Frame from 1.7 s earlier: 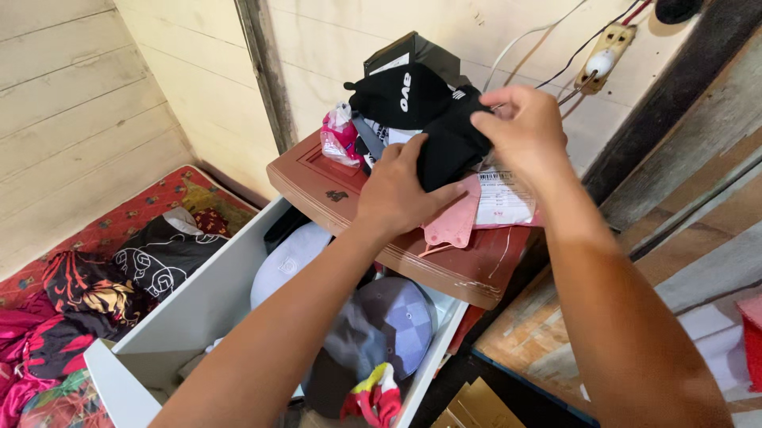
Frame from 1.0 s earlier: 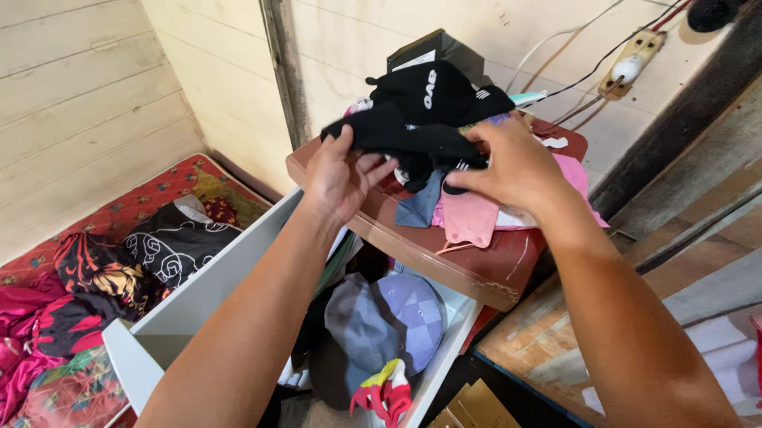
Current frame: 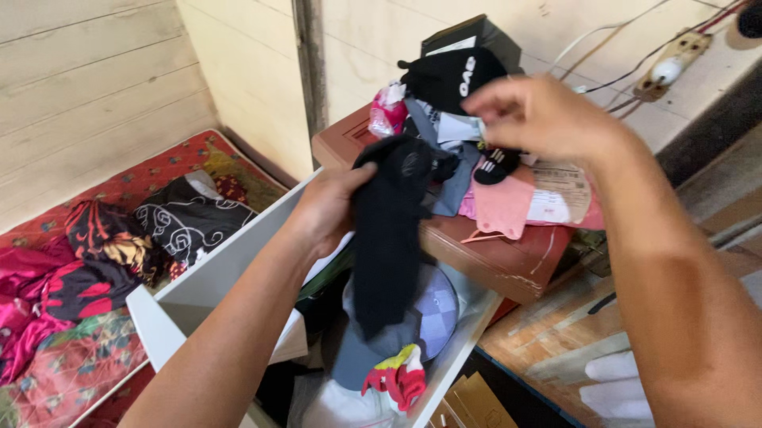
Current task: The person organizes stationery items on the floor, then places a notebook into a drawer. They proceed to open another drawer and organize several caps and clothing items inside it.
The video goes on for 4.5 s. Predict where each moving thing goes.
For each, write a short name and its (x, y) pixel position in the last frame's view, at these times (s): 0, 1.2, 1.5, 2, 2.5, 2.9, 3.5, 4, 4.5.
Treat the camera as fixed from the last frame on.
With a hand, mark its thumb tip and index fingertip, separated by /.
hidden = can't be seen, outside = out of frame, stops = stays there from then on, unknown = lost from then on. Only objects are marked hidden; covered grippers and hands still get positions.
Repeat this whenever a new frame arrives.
black sock: (388, 226) (431, 137) (445, 139) (439, 143) (439, 143) (439, 143) (439, 143) (439, 143) (445, 134)
small thick book with colorful cover: hidden (530, 124) (597, 121) (388, 234) (350, 233) (354, 220) (349, 204) (338, 196) (338, 196)
left hand: (370, 168)/(386, 176) (502, 197)/(445, 126) (462, 142)/(445, 144) (344, 218)/(345, 226) (317, 254)/(317, 254) (335, 260)/(339, 245) (337, 232)/(318, 206) (318, 228)/(306, 209) (453, 157)/(428, 149)
right hand: (479, 140)/(463, 115) (553, 101)/(548, 111) (640, 100)/(615, 106) (420, 215)/(408, 215) (383, 226)/(376, 226) (381, 209)/(376, 208) (373, 199)/(385, 191) (360, 231)/(361, 238) (477, 166)/(498, 134)

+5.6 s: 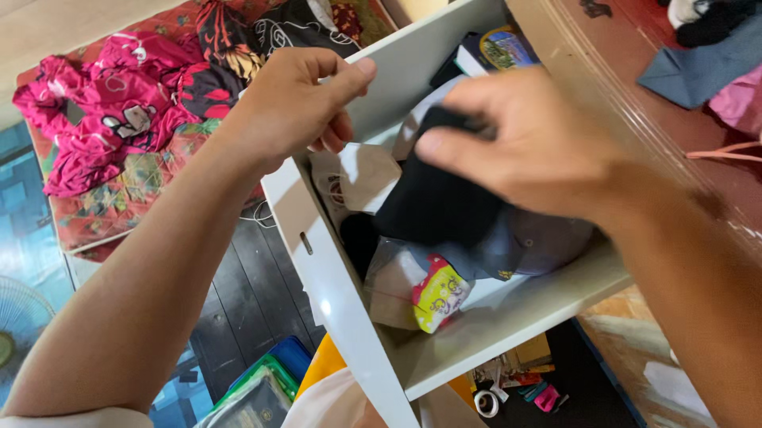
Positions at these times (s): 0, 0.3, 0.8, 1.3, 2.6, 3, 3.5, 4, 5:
black sock: (441, 190) (383, 280) (389, 282) (429, 282) hidden hidden hidden hidden hidden
Spider-Man plastic drawer: (441, 220) (441, 220) (441, 220) (441, 220) (574, 118) (579, 105) (579, 105) (579, 105) hidden
left hand: (369, 70)/(362, 101) (366, 161)/(367, 160) (400, 262)/(408, 248) (263, 229)/(239, 177) (580, 132)/(552, 120) (506, 172)/(496, 177) (478, 294)/(476, 290) (494, 380)/(490, 371) (403, 362)/(389, 366)
right hand: (439, 154)/(429, 146) (366, 240)/(378, 234) (438, 340)/(444, 317) (625, 403)/(606, 394) (597, 382)/(581, 388) (606, 423)/(596, 418) (650, 426)/(640, 421) outside (472, 344)/(474, 339)

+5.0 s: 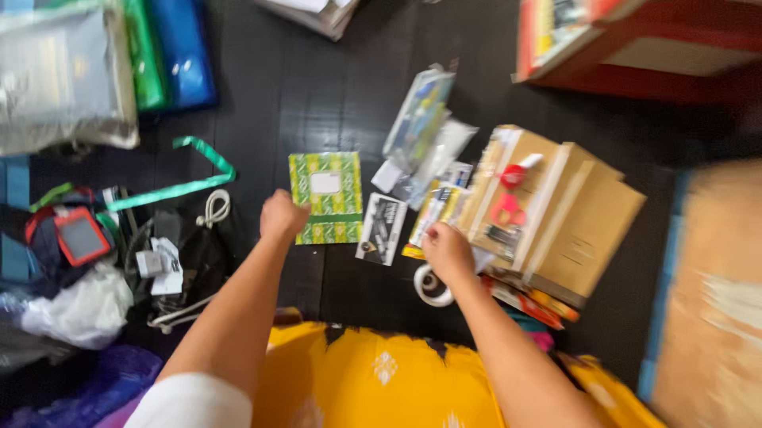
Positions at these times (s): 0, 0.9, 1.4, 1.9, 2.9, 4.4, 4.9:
green patterned notebook: (326, 197) (337, 186) (394, 159) (391, 213) (457, 199) outside outside
Batman plastic drawer: (562, 18) (562, 18) (562, 18) (562, 18) (562, 18) (562, 18) outside
left hand: (311, 204)/(289, 199) (316, 194)/(304, 193) (358, 171)/(358, 153) (387, 186)/(424, 189) (412, 215)/(420, 191) outside outside
right hand: (425, 237)/(431, 234) (378, 217)/(385, 210) (446, 179)/(431, 179) (427, 227)/(422, 231) (478, 228)/(481, 208) outside (666, 53)/(670, 12)

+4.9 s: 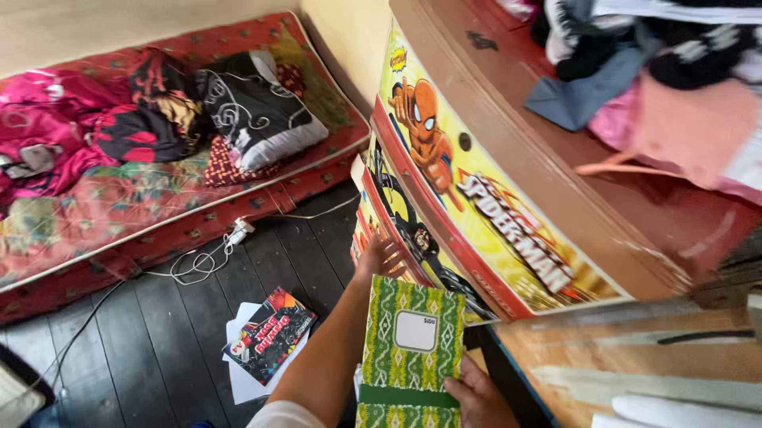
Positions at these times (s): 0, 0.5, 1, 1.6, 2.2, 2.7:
green patterned notebook: (412, 354) (397, 351) (369, 320) (383, 225) (373, 217) (366, 214)
Batman plastic drawer: (419, 238) (395, 245) (355, 283) (355, 295) (348, 282) (339, 280)
left hand: (371, 231)/(392, 240) (361, 238)/(387, 246) (256, 280)/(295, 289) (225, 276)/(231, 267) (250, 282)/(243, 266) (254, 288)/(248, 264)
right hand: (446, 384)/(441, 347) (442, 383)/(430, 350) (420, 333)/(410, 316) (392, 251)/(407, 242) (390, 246)/(393, 238) (397, 272)/(395, 267)

